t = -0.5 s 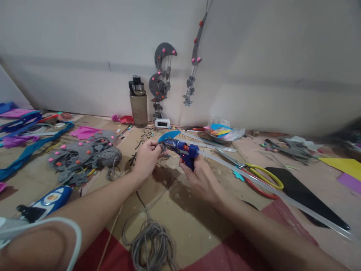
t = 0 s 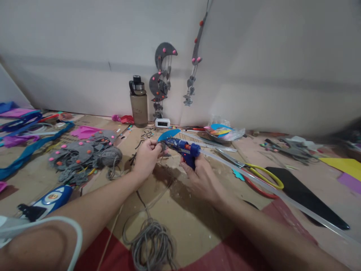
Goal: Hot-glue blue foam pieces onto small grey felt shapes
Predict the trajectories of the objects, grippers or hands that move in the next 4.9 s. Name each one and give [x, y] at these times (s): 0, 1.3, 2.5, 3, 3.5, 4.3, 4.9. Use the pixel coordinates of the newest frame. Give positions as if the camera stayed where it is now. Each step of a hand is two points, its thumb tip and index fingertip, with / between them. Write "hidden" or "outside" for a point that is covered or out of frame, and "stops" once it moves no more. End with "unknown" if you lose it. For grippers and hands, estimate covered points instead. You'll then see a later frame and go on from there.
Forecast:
blue hot glue gun: [187, 151] [194, 145] [206, 157] stops
left hand: [164, 143]/[161, 144] [161, 140]/[158, 141] [163, 139]/[160, 140] [161, 139]/[159, 140] [159, 137]/[156, 139] [161, 139]/[160, 141] [161, 141]/[160, 141]
right hand: [183, 160]/[181, 154] [189, 156]/[188, 152] [169, 143]/[167, 142] [170, 144]/[165, 142] [172, 142]/[170, 143] [176, 139]/[174, 144] [174, 139]/[172, 144]

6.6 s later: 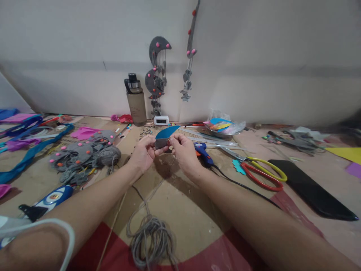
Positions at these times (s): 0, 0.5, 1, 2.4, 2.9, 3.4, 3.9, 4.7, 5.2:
blue foam crescent partly wrapped in grey yarn: [164, 135] [164, 135] [165, 131] [164, 131] [167, 132] [168, 135] stops
left hand: [157, 140]/[154, 141] [157, 140]/[156, 138] [162, 135]/[159, 136] [167, 135]/[164, 136] [165, 136]/[166, 136] [165, 139]/[167, 138] [168, 139]/[169, 139] stops
right hand: [170, 136]/[169, 140] [171, 135]/[170, 139] [169, 134]/[167, 137] [176, 136]/[175, 132] [178, 141]/[177, 135] [178, 142]/[178, 139] [180, 141]/[181, 137] stops

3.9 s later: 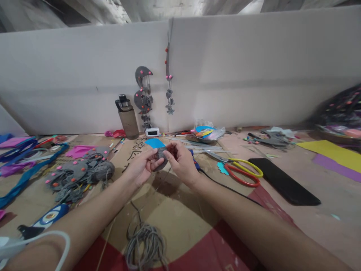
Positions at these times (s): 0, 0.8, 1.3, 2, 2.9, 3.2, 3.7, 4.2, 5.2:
blue foam crescent partly wrapped in grey yarn: [157, 147] [158, 148] [157, 148] [153, 145] [157, 148] [150, 145] [142, 145] [145, 145] [152, 147]
loose coil of grey yarn: [145, 245] [145, 245] [145, 245] [145, 245] [145, 245] [145, 245] [145, 245] [142, 266] [145, 248]
left hand: [157, 151]/[157, 151] [157, 152]/[158, 152] [157, 152]/[158, 152] [156, 148]/[152, 152] [159, 151]/[156, 154] [152, 148]/[148, 152] [142, 147]/[141, 148] unknown
right hand: [165, 152]/[166, 149] [166, 153]/[167, 150] [166, 153]/[166, 149] [167, 152]/[166, 149] [168, 151]/[168, 153] [170, 148]/[172, 150] [150, 173]/[154, 176] [153, 160]/[153, 157] [155, 168]/[160, 157]

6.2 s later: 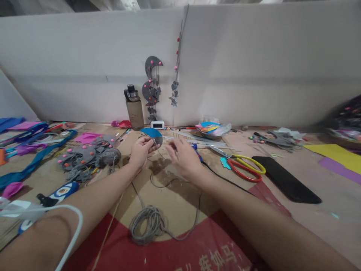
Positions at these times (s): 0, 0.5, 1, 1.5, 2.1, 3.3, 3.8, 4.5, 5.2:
blue hot glue gun: [197, 152] [185, 149] [187, 146] [173, 136] [169, 140] stops
blue foam crescent partly wrapped in grey yarn: [154, 135] [148, 134] [147, 135] [149, 136] stops
right hand: [169, 147]/[169, 147] [190, 155]/[192, 149] [190, 151]/[192, 150] [172, 146]/[171, 140] [169, 151]/[169, 147] [170, 151]/[169, 147] [170, 151]/[169, 147] [171, 150]/[171, 145] [171, 149]/[171, 144]

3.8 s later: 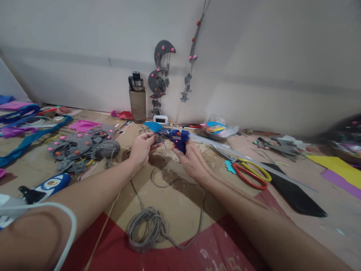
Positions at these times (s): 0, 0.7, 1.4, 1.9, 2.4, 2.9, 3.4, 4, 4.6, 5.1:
blue hot glue gun: [179, 138] [180, 136] [181, 136] [184, 135] [186, 134] [190, 139] [185, 133] stops
right hand: [176, 148]/[175, 144] [176, 147]/[177, 141] [177, 146]/[177, 141] [180, 145]/[179, 140] [181, 144]/[181, 139] [185, 145]/[187, 146] [180, 144]/[178, 140] [180, 144]/[178, 142] [181, 144]/[180, 141] [181, 144]/[181, 140]

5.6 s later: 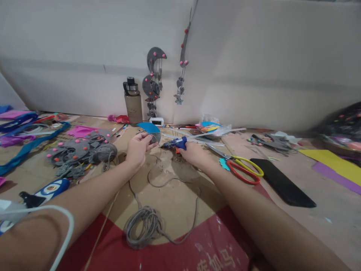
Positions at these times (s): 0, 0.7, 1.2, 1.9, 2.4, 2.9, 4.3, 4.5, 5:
blue foam crescent partly wrapped in grey yarn: [152, 129] [161, 132] [163, 133] stops
left hand: [153, 135]/[150, 136] [162, 137]/[160, 137] [164, 137]/[160, 140] [164, 139]/[161, 140] [165, 140]/[163, 139] [163, 139]/[160, 139] stops
right hand: [178, 148]/[185, 150] [168, 139]/[168, 142] [175, 137]/[174, 139] [176, 136]/[173, 138] [176, 136]/[174, 139] [175, 136]/[173, 139] stops

